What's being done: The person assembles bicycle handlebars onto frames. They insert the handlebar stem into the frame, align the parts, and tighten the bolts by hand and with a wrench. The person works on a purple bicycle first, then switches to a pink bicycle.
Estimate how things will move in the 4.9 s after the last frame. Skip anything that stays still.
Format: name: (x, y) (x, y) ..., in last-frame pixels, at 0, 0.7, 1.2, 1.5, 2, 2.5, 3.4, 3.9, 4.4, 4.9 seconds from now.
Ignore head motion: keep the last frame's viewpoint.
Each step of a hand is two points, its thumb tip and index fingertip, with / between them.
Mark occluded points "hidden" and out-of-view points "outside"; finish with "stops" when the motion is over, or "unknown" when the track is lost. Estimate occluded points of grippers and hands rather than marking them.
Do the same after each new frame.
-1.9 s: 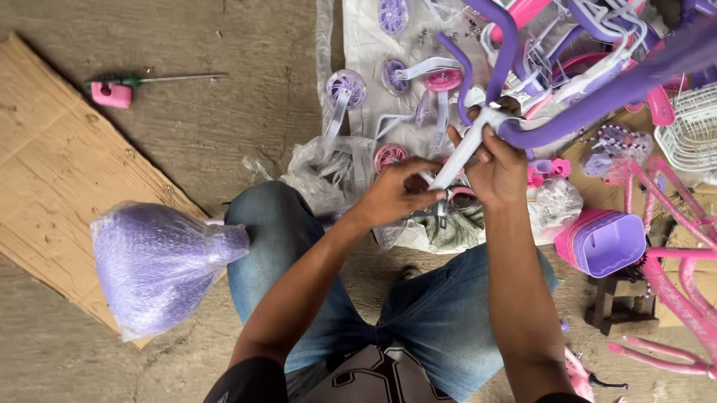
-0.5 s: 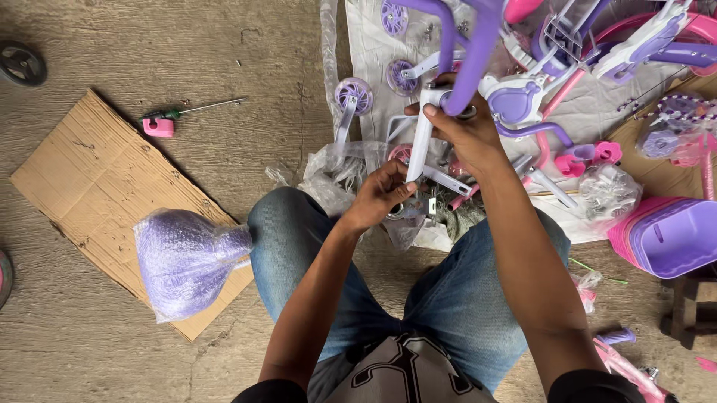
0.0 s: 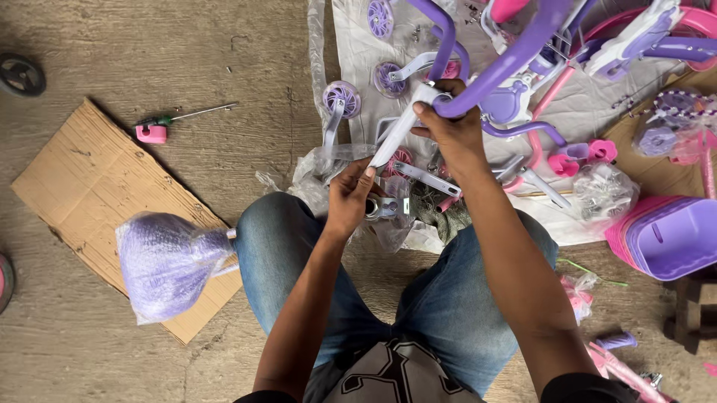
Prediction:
purple handlebar with white stem: (429, 98) (413, 109) (405, 119) (396, 125) (373, 122) (410, 157) (415, 162) (416, 160) (414, 161) (380, 134)
left hand: (371, 170)/(381, 163) (360, 177)/(380, 187) (358, 168)/(383, 184) (348, 163)/(373, 180) (336, 157)/(359, 179) (360, 168)/(366, 189) (359, 167)/(364, 187) (360, 164)/(364, 188) (358, 165)/(364, 187) (340, 159)/(362, 187)
right hand: (416, 107)/(432, 85) (400, 125)/(413, 97) (391, 137)/(402, 105) (379, 144)/(394, 109) (417, 136)/(415, 116) (417, 162)/(414, 148) (425, 165)/(422, 154) (422, 161)/(421, 152) (426, 165)/(422, 146) (360, 163)/(373, 160)

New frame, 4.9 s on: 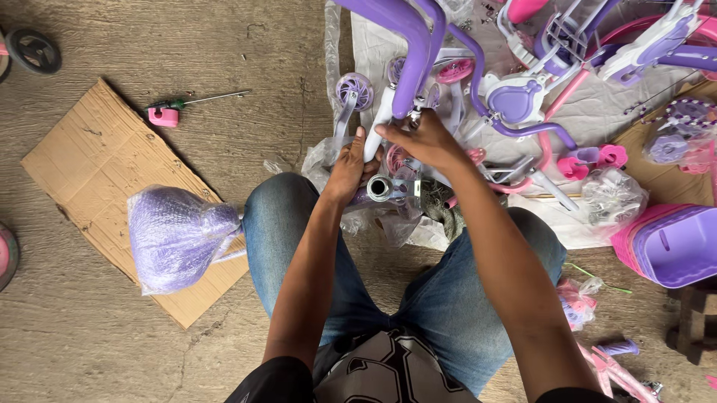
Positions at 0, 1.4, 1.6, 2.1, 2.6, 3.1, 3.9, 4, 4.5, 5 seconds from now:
purple handlebar with white stem: (401, 104) (401, 106) (371, 111) (350, 128) (333, 137) (332, 134) (352, 161) (352, 160) (354, 145) (339, 171)
left hand: (358, 129)/(379, 160) (369, 176)/(372, 164) (372, 177)/(361, 174) (374, 177)/(356, 187) (374, 180)/(370, 163) (373, 182)/(372, 167) (373, 193)/(372, 183) (368, 192)/(369, 184) (368, 190)/(368, 175) (366, 183)/(360, 167)
right hand: (379, 133)/(392, 132) (377, 144)/(383, 124) (363, 145)/(368, 131) (359, 158)/(360, 133) (339, 169)/(331, 143) (343, 165)/(342, 148) (354, 188)/(346, 169) (348, 191)/(333, 172) (351, 171)/(346, 155) (355, 179)/(333, 160)

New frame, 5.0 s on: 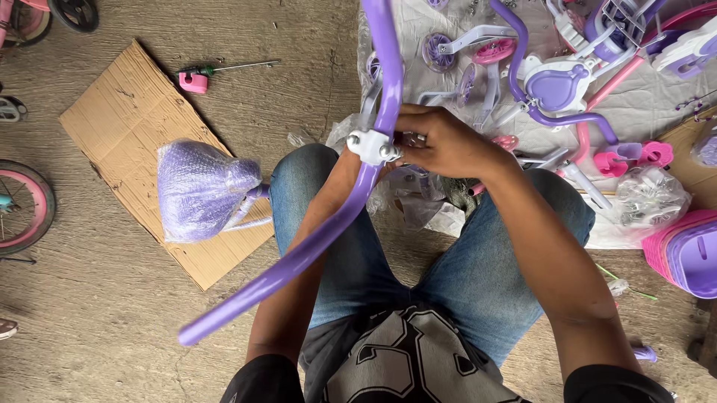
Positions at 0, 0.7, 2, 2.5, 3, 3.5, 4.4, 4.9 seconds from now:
purple handlebar with white stem: (374, 147) (407, 119) (387, 100) (393, 120) (397, 141) (391, 135) stops
left hand: (400, 161)/(394, 145) (393, 165)/(395, 147) (398, 85)/(388, 93) (407, 111)/(399, 107) (425, 115)/(408, 112) (487, 129)/(493, 62) (364, 135)/(373, 102) (413, 150)/(417, 135)
right hand: (391, 155)/(373, 133) (394, 146)/(391, 138) (417, 128)/(417, 104) (417, 146)/(421, 149) (418, 155)/(427, 159) (422, 144)/(418, 144) (420, 144)/(420, 143) (422, 133)/(424, 134)

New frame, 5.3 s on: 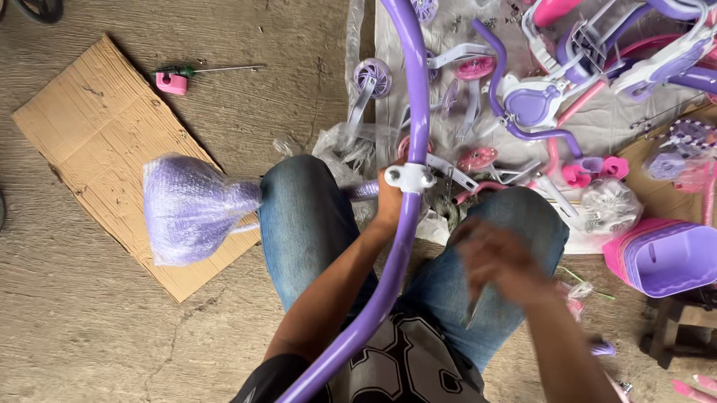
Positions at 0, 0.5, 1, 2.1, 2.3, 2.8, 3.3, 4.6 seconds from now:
left hand: (427, 176)/(426, 173) (421, 177)/(423, 175) (422, 175)/(422, 171) (427, 161)/(427, 161) (431, 163)/(430, 165) (434, 161)/(432, 165) (436, 163)/(434, 164) (405, 185)/(404, 172)
right hand: (469, 248)/(457, 241) (372, 264)/(400, 212) (383, 252)/(399, 221) (427, 183)/(430, 182) (430, 185)/(432, 184) (430, 187)/(436, 189) (432, 187)/(436, 186) (434, 191)/(433, 177)

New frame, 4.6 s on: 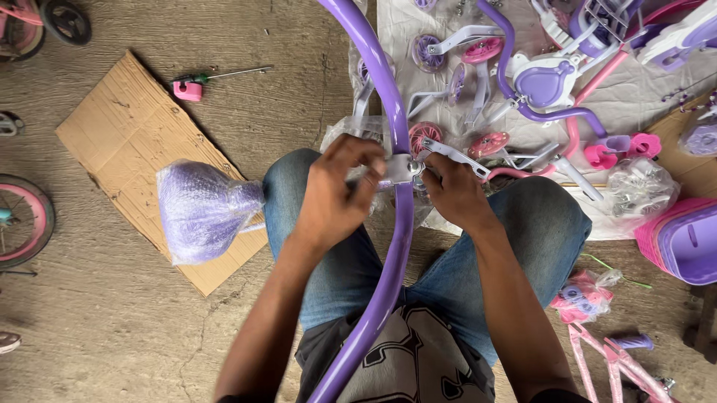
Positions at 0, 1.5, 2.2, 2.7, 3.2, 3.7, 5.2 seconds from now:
purple handlebar with white stem: (400, 169) (399, 166) (399, 164) (399, 165) (397, 157) (399, 155) (421, 155)
small silver wrench: hidden hidden hidden hidden (442, 256) (389, 293) (404, 141)
left hand: (377, 164)/(377, 152) (379, 173)/(376, 158) (377, 175)/(372, 158) (374, 177)/(371, 157) (409, 179)/(410, 150) (401, 127)/(411, 134) (389, 133)/(410, 140)
right hand: (425, 173)/(424, 159) (423, 170)/(426, 165) (423, 168)/(427, 166) (422, 170)/(423, 160) (445, 196)/(451, 161) (410, 324)/(401, 315) (416, 122)/(428, 120)

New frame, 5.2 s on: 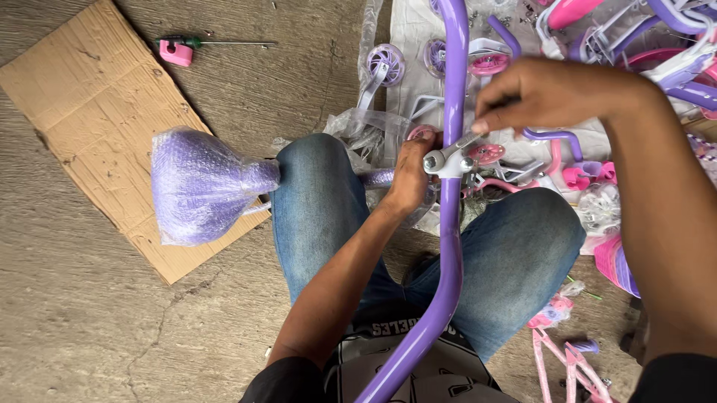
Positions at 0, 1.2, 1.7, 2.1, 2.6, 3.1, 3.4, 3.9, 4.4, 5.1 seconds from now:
small silver wrench: (456, 148) (465, 142) (459, 146) (460, 179) (485, 150) (463, 154) (460, 183) (477, 154) (461, 130) (464, 144)
left hand: (424, 137)/(439, 146) (466, 201)/(443, 150) (468, 190)/(447, 152) (465, 192)/(449, 156) (470, 195)/(451, 159) (471, 193)/(448, 151) stops
right hand: (477, 131)/(481, 130) (484, 123)/(490, 120) (485, 128)/(492, 134) (483, 198)/(482, 201) (509, 142)/(514, 145) (485, 143)/(499, 146) (481, 209)/(484, 198) (512, 148)/(517, 136) (479, 117)/(482, 103) (491, 135)/(502, 121)

